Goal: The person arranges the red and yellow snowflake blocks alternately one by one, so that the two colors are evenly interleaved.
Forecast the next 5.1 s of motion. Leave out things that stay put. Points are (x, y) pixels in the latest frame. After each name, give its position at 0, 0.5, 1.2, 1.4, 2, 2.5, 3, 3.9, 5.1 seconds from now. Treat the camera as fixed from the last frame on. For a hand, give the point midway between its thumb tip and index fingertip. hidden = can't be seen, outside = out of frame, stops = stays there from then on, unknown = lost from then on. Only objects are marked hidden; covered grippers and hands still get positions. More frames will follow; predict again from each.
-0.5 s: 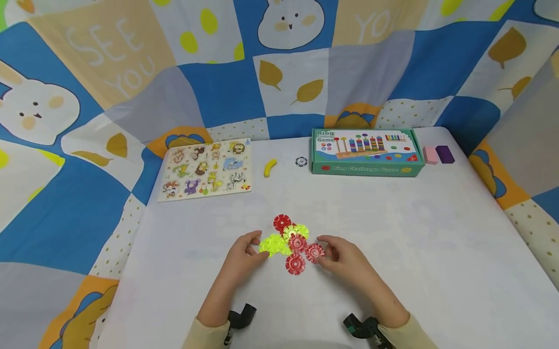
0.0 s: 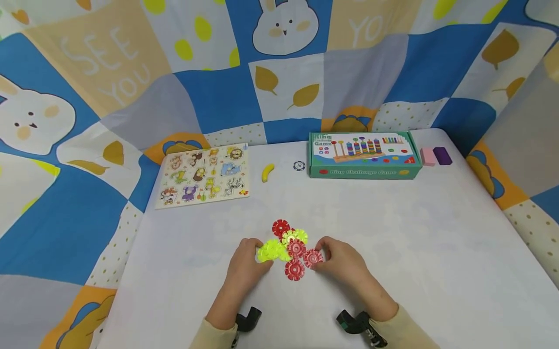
yellow snowflake block: (264, 253) (266, 256) (261, 258) (258, 256) (217, 214) (209, 210) stops
red snowflake block: (313, 259) (309, 264) (312, 270) (312, 270) (311, 271) (308, 271) (307, 268) (287, 248) (231, 198)
left hand: (268, 256) (268, 258) (265, 261) (262, 257) (220, 213) (209, 208) (213, 213) stops
right hand: (316, 261) (312, 263) (308, 271) (308, 271) (312, 272) (310, 272) (309, 269) (291, 248) (233, 197)

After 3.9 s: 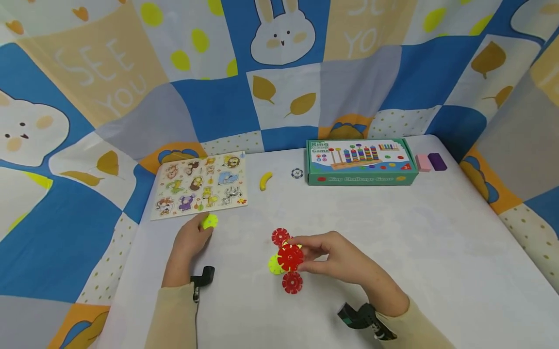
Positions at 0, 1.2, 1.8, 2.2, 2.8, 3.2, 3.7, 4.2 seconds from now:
red snowflake block: (290, 257) (230, 206) (228, 218) stops
left hand: (209, 221) (210, 221) (211, 220) (210, 220) (223, 217) stops
right hand: (294, 257) (232, 205) (233, 217) (231, 217) (232, 216) (234, 214) (237, 213) (264, 239)

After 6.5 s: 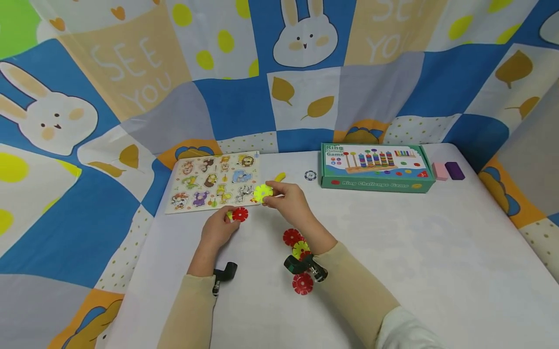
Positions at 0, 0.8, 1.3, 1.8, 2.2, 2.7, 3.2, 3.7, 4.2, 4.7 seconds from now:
yellow snowflake block: (263, 194) (259, 213) stops
red snowflake block: (292, 238) (292, 238) (292, 238) (292, 238) (292, 238) (292, 238) (291, 238) (292, 239) (291, 225) (279, 196)
left hand: (238, 216) (238, 216) (238, 217) (253, 213) stops
right hand: (265, 192) (261, 212) (262, 213) (263, 214) (264, 212) (279, 219) (292, 239) (291, 243) (290, 218) (281, 193)

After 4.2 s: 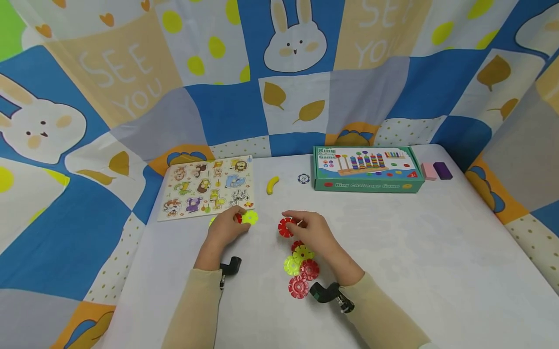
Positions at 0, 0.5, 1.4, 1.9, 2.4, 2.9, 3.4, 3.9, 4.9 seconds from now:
red snowflake block: (286, 228) (274, 198) (267, 214) stops
yellow snowflake block: (302, 255) (302, 255) (302, 255) (302, 255) (302, 255) (302, 255) (302, 255) (302, 255) (303, 239)
left hand: (248, 220) (249, 219) (249, 219) (249, 218) (264, 215) stops
right hand: (285, 221) (276, 196) (271, 213) (271, 216) (271, 216) (274, 214) (285, 221) (303, 248) (301, 233)

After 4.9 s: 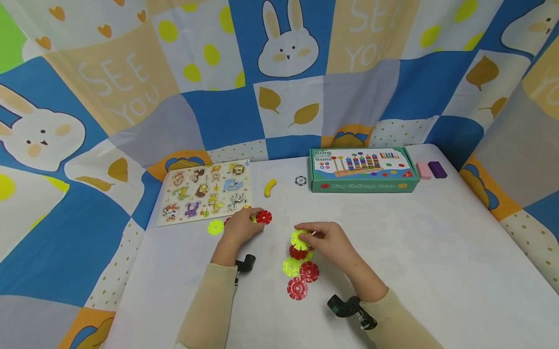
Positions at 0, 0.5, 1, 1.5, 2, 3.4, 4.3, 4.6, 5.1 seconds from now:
yellow snowflake block: (300, 239) (296, 205) (285, 197) (282, 212) stops
red snowflake block: (298, 251) (298, 251) (298, 251) (298, 251) (298, 251) (298, 251) (299, 249) (306, 243) (314, 205)
left hand: (264, 219) (264, 218) (264, 217) (264, 218) (264, 218) (280, 215) stops
right hand: (298, 234) (298, 202) (286, 196) (283, 210) (285, 215) (284, 225) (298, 250) (302, 237) (312, 203)

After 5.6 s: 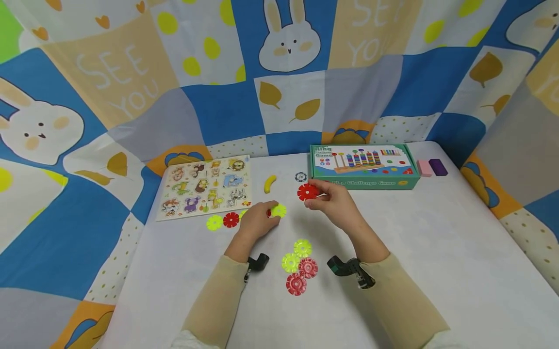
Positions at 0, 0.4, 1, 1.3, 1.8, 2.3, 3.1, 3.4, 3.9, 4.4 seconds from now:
red snowflake block: (307, 193) (306, 194) (298, 206) stops
left hand: (280, 211) (280, 211) (280, 211) (280, 211) (284, 209) (298, 208) stops
right hand: (307, 191) (308, 192) (300, 205) (301, 208) (303, 210) (305, 210) (307, 239) (304, 249) (307, 248) (304, 244)

